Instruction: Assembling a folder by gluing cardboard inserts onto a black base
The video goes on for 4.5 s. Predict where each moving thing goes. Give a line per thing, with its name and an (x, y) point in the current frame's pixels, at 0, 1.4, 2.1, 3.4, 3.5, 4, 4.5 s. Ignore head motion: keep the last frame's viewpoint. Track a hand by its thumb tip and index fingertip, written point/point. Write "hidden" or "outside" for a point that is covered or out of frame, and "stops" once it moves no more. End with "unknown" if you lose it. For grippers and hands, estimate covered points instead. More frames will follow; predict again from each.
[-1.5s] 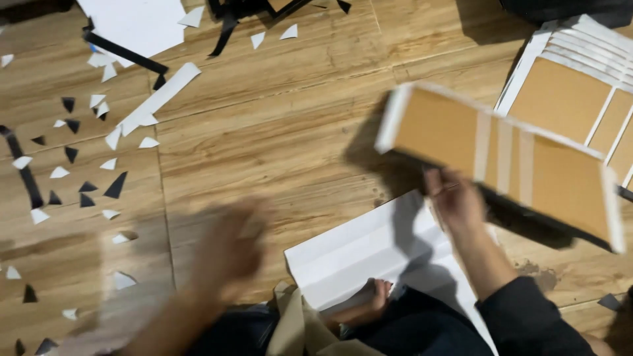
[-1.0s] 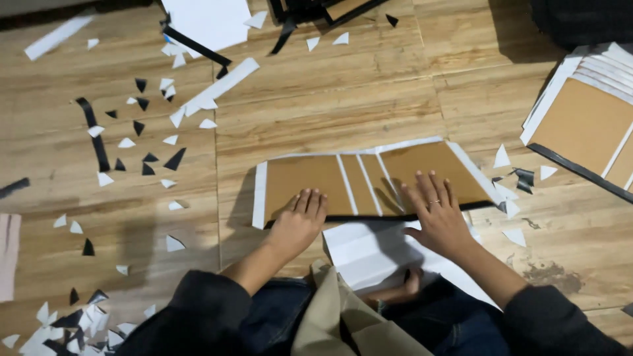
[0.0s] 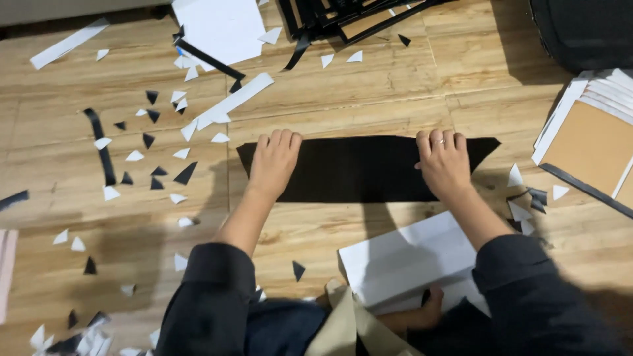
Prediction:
black folder cover with cardboard panels: (364, 169) (352, 171) (302, 193) (284, 215) stops
black folder cover with cardboard panels: (599, 153) (599, 153) (495, 153) (369, 184) (350, 176) (300, 222) (274, 210)
left hand: (289, 154)/(294, 140) (304, 194)/(305, 170) (259, 229)/(257, 196) (309, 205)/(317, 190) (286, 220)/(294, 192) (242, 256)/(253, 242) (201, 235)/(207, 221)
right hand: (421, 170)/(423, 134) (399, 170)/(415, 155) (470, 207)/(463, 174) (438, 219)/(417, 198) (421, 217)/(394, 195) (365, 246)/(339, 236) (353, 216)/(337, 204)

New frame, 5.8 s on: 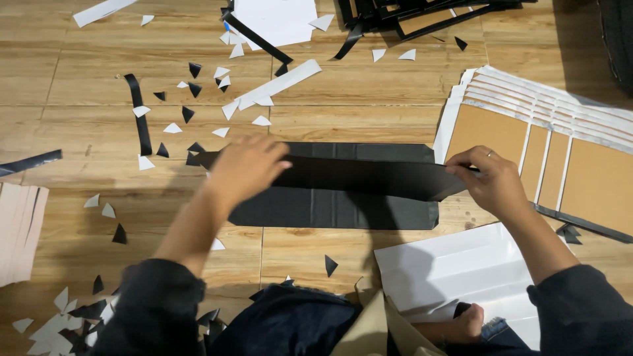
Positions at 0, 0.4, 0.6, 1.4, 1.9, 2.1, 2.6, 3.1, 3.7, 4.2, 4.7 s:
black folder cover with cardboard panels: (336, 174) (344, 174) (340, 169) (332, 163) (332, 181) (332, 179) (336, 181) (337, 186) (339, 189) (333, 183) (337, 188)
left hand: (288, 164)/(285, 150) (324, 165)/(323, 156) (283, 164)/(275, 139) (273, 163)/(288, 113) (333, 208)/(326, 175) (332, 207)/(328, 177) (292, 212)/(292, 185) (285, 213)/(278, 186) stops
right hand: (453, 166)/(450, 166) (398, 169)/(398, 162) (393, 167)/(393, 142) (378, 163)/(369, 115) (373, 182)/(364, 139) (326, 198)/(325, 175) (406, 185)/(420, 167) (392, 158)/(391, 135) (372, 168)/(375, 142) (444, 181)/(448, 170) (493, 175)/(493, 157)

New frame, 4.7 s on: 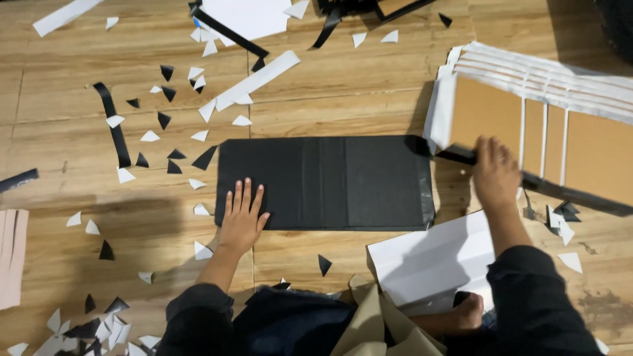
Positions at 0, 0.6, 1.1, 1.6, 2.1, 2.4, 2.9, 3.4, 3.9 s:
black folder cover with cardboard panels: (324, 183) (312, 212) (312, 212) (312, 212) (312, 212) (312, 212) hidden hidden hidden
black folder cover with cardboard panels: (544, 143) (368, 201) (331, 226) (315, 178) (322, 147) (316, 156) (316, 173) (320, 174) (323, 176)
left hand: (269, 214)/(262, 187) (311, 228)/(322, 211) (256, 262)/(270, 248) (241, 185)/(250, 179) (245, 163)/(240, 105) (243, 164)/(247, 108) (326, 203)/(319, 173) (299, 207)/(296, 178) (266, 208)/(249, 182)
right hand: (484, 157)/(482, 138) (321, 233)/(314, 226) (390, 252)/(370, 241) (395, 178)/(384, 170) (383, 146)/(372, 94) (372, 159)/(362, 106) (357, 184)/(341, 137) (372, 179)/(384, 159) (438, 166)/(452, 155)

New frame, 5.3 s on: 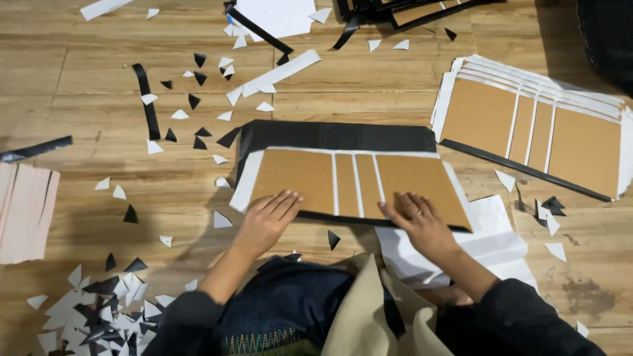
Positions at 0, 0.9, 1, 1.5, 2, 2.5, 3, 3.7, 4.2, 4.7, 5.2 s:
black folder cover with cardboard panels: (351, 186) (345, 132) (343, 129) (337, 145) (335, 158) (336, 161) (334, 164) (341, 165) (337, 167) (340, 128) (340, 128)
black folder cover with cardboard panels: (532, 133) (532, 133) (532, 133) (532, 133) (532, 133) (532, 133) (532, 133) (538, 132) (534, 133) (381, 178) (336, 201)
left hand: (291, 211)/(301, 201) (277, 120)/(284, 85) (277, 126)/(285, 71) (279, 131)/(292, 86) (308, 153)/(314, 127) (333, 168)/(332, 143) (289, 175)/(286, 152) (300, 183)/(288, 156) (301, 187)/(295, 153) (323, 188)/(331, 179) (273, 235)/(283, 224)
right hand: (405, 220)/(384, 203) (394, 132)/(397, 96) (393, 128)/(392, 84) (383, 142)/(380, 96) (377, 154)/(373, 115) (354, 158)/(365, 140) (418, 162)/(440, 153) (483, 156)/(479, 135) (502, 134)/(507, 110) (393, 207)/(380, 191) (386, 233)/(364, 221)

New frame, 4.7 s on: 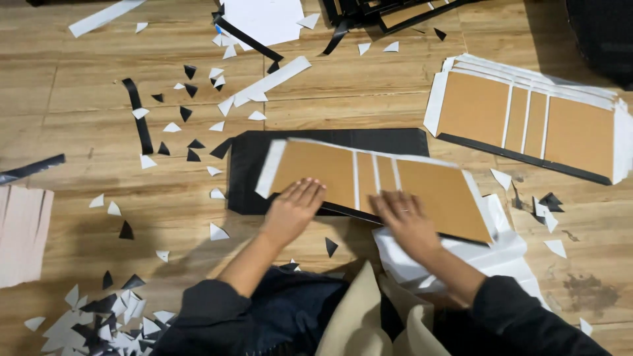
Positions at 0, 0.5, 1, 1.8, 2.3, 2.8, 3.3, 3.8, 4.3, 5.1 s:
black folder cover with cardboard panels: (376, 188) (330, 212) (322, 157) (331, 166) (323, 197) (323, 195) (323, 193) (314, 185) (319, 183) (320, 184)
left hand: (317, 201)/(325, 192) (268, 250)/(278, 238) (257, 161)/(254, 142) (259, 164)/(261, 157) (263, 239)/(279, 224) (365, 240)/(371, 232) (378, 234)/(379, 232) (367, 231)/(369, 226) (357, 227)/(369, 222) (358, 233)/(358, 224)
right hand: (388, 217)/(375, 201) (382, 243)/(359, 232) (379, 154)/(386, 136) (411, 168)/(407, 157) (395, 244)/(385, 221) (393, 243)/(396, 242) (401, 245)/(401, 235) (398, 229)/(399, 224) (391, 238)/(388, 233) (380, 235)/(386, 232)

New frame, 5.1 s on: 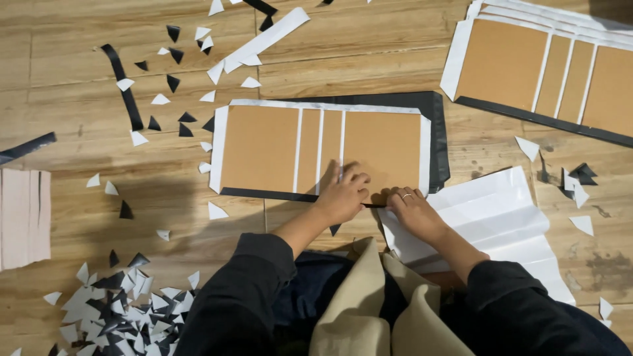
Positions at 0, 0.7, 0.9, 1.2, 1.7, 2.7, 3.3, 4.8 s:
black folder cover with cardboard panels: (320, 153) (319, 149) (320, 150) (320, 149) (317, 148) (317, 147) (317, 147) (315, 142)
left hand: (361, 206)/(362, 196) (346, 201)/(343, 191) (346, 198)/(347, 190) (348, 199)/(357, 176) (342, 188)/(358, 170) (322, 195)/(326, 184) (323, 198)/(318, 190) (365, 186)/(369, 162)
right hand: (386, 207)/(392, 204) (386, 204)/(393, 201) (388, 202)/(393, 199) (387, 200)/(394, 196) (407, 192)/(436, 168) (405, 192)/(433, 166) (406, 191)/(431, 163) unknown

